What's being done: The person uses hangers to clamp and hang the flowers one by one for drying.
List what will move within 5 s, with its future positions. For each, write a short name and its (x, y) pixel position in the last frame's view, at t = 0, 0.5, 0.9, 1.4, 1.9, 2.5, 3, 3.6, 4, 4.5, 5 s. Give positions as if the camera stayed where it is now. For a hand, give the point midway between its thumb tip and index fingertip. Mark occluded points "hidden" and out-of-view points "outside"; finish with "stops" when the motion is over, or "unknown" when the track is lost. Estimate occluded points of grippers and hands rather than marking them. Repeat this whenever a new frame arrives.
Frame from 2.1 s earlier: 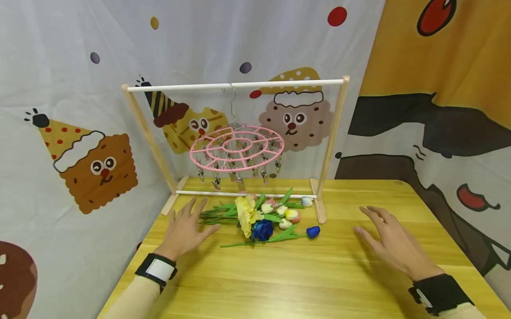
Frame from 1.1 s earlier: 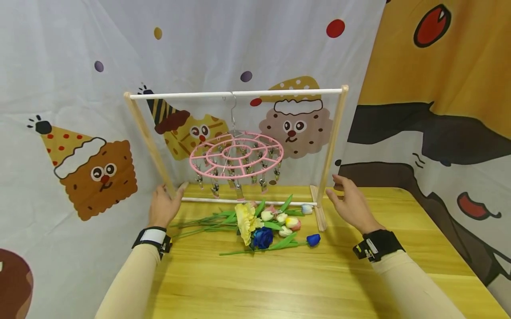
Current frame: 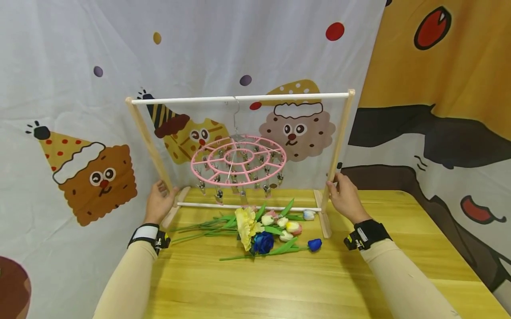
wooden rack with white rails: (240, 97) (252, 99) (265, 100) (283, 100) (292, 101) (298, 103) stops
round pink clip hanger: (239, 159) (253, 160) (262, 162) (277, 165) (284, 168) (290, 171) stops
dark blue tulip: (288, 250) (288, 250) (288, 250) (288, 250) (288, 250) (288, 250) (288, 250) (288, 250) (288, 250) (288, 250) (306, 261)
left hand: (169, 184) (174, 189) (180, 190) (189, 193) (195, 195) (198, 199) (197, 201) (199, 206) (210, 218) (238, 246) (254, 284)
right hand: (332, 180) (343, 181) (354, 183) (369, 187) (379, 190) (386, 194) (389, 196) (389, 198) (395, 209) (382, 220) (351, 236)

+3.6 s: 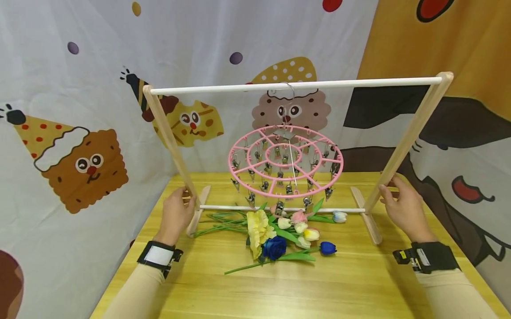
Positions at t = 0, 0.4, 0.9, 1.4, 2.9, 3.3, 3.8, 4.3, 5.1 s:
dark blue tulip: (299, 256) (299, 256) (299, 256) (299, 256) (306, 251) (312, 244) (321, 234) (316, 222) (326, 223)
left hand: (192, 193) (204, 206) (232, 232) (249, 268) (265, 252) (273, 246) (274, 235) (287, 234) (295, 217)
right hand: (385, 183) (390, 193) (377, 205) (345, 221) (284, 254) (288, 248) (302, 236) (311, 225) (319, 213)

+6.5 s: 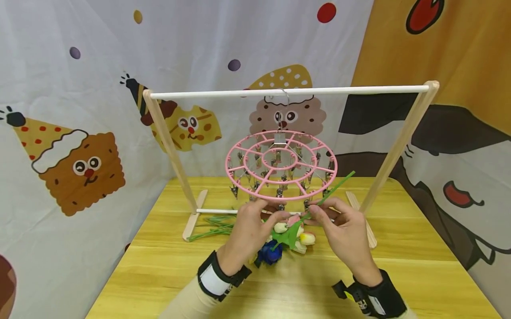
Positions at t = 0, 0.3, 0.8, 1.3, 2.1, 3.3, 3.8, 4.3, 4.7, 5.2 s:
dark blue tulip: (298, 225) (292, 226) (286, 227) (280, 222) (280, 220) (290, 218) (285, 217) (273, 212) (259, 209) (247, 206)
left hand: (291, 209) (287, 209) (281, 206) (281, 208) (280, 209) (282, 208) (272, 201) (259, 194) (252, 189) (239, 191)
right hand: (314, 211) (313, 212) (306, 217) (299, 218) (297, 219) (296, 223) (297, 231) (299, 238) (296, 241) (283, 243)

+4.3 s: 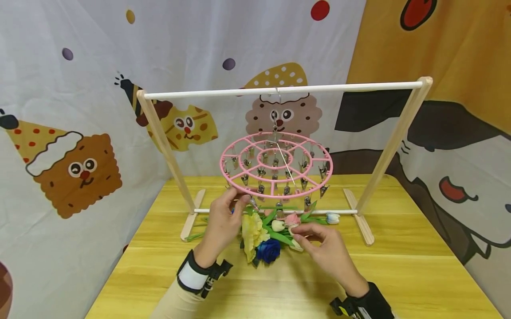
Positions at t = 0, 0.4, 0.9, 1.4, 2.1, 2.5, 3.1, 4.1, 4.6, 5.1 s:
dark blue tulip: (258, 212) (247, 210) (242, 209) (245, 175) stops
large ruffled yellow flower: (253, 236) (253, 236) (253, 236) (253, 236) (251, 234) (253, 231) (265, 226) (280, 229) (293, 224) (310, 229)
left hand: (255, 193) (248, 188) (235, 190) (232, 211) (242, 240) (244, 236) (259, 233) (277, 236) (273, 239) (268, 238)
right hand: (296, 236) (293, 239) (280, 242) (269, 241) (262, 245) (265, 243) (275, 231) (279, 238) (293, 238) (304, 233)

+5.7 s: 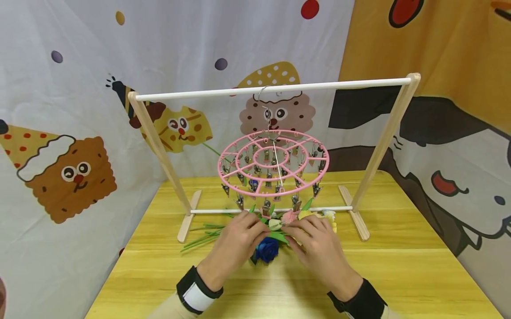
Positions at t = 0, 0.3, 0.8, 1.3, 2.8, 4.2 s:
large ruffled yellow flower: (321, 221) (330, 227) (330, 220) (299, 249) (264, 250) (253, 245)
left hand: (272, 236) (276, 234) (270, 221) (269, 209) (278, 206) (269, 206)
right hand: (287, 238) (282, 236) (290, 231) (299, 224) (289, 213) (283, 213)

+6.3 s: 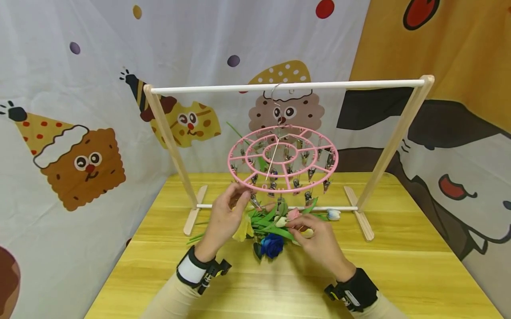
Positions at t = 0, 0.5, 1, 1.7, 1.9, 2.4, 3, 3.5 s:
large ruffled yellow flower: (243, 228) (237, 195) stops
yellow and white tulip: (307, 232) hidden hidden hidden hidden hidden (335, 225) (345, 226)
left hand: (254, 190) (238, 199) (245, 226) (269, 231) (265, 227) (262, 229) (264, 234) (276, 240)
right hand: (291, 230) (290, 227) (295, 229) (296, 233) (302, 231) (315, 230) (323, 218) (293, 238)

